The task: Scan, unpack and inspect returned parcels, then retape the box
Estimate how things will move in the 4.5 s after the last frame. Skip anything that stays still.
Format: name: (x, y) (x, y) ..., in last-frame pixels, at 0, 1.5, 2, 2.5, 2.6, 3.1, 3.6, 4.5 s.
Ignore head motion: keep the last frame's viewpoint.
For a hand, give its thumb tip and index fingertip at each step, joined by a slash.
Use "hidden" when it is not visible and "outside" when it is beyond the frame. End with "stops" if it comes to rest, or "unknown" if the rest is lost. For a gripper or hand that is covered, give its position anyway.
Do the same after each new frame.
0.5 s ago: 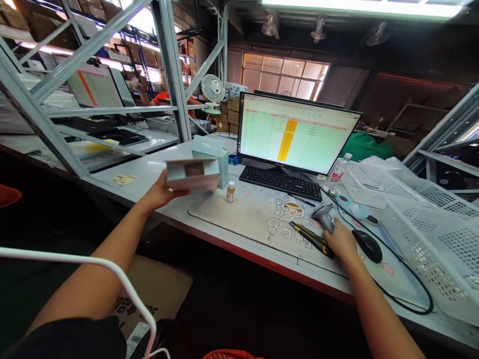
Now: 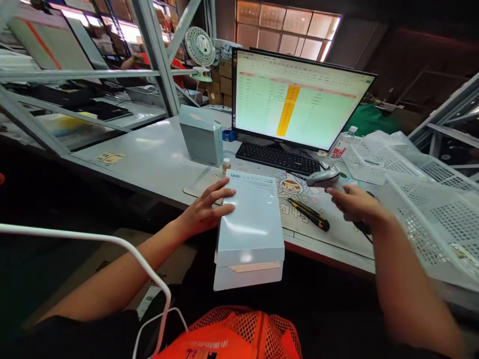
light blue and pink beauty box: (201, 136) (201, 136) (203, 135) (199, 172) (197, 188) (244, 220) (286, 199) (356, 189)
gray barcode scanner: (329, 182) (330, 202) (330, 202) (330, 202) (330, 202) (325, 199) hidden hidden
left hand: (230, 213)/(232, 211) (230, 133)/(233, 111) (204, 143)/(197, 137) unknown

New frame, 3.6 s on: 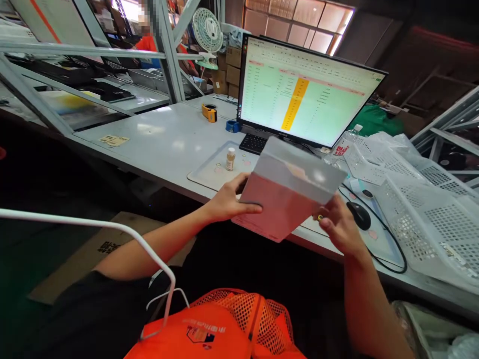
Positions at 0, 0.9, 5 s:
light blue and pink beauty box: (288, 189) (356, 182) (380, 231)
left hand: (262, 210)/(258, 181) (271, 178)/(271, 178) (358, 246)/(390, 229)
right hand: (315, 213)/(315, 190) (367, 211)/(357, 193) (433, 237)/(388, 227)

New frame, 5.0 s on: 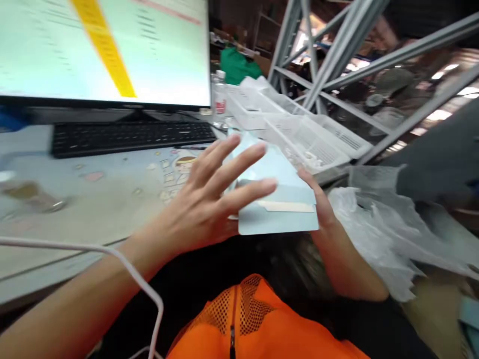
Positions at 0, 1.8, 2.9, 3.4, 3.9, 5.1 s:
light blue and pink beauty box: (273, 184) (246, 225) (372, 177) outside hidden hidden
left hand: (261, 222)/(274, 189) (223, 273)/(226, 216) unknown
right hand: (302, 165)/(278, 172) (288, 251)/(280, 248) (377, 219)/(367, 183) outside unknown

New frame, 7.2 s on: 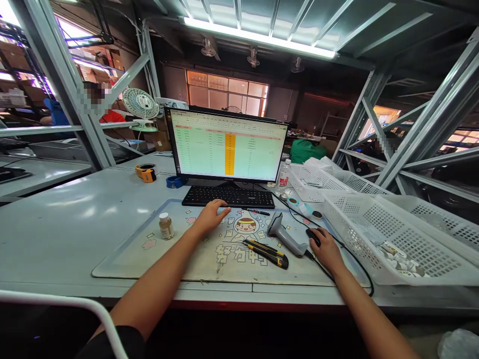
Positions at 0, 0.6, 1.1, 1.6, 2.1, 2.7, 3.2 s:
left hand: (230, 207)/(227, 206) (230, 204)/(227, 202) (161, 214)/(156, 210) (173, 225)/(161, 215) (173, 228)/(162, 218) stops

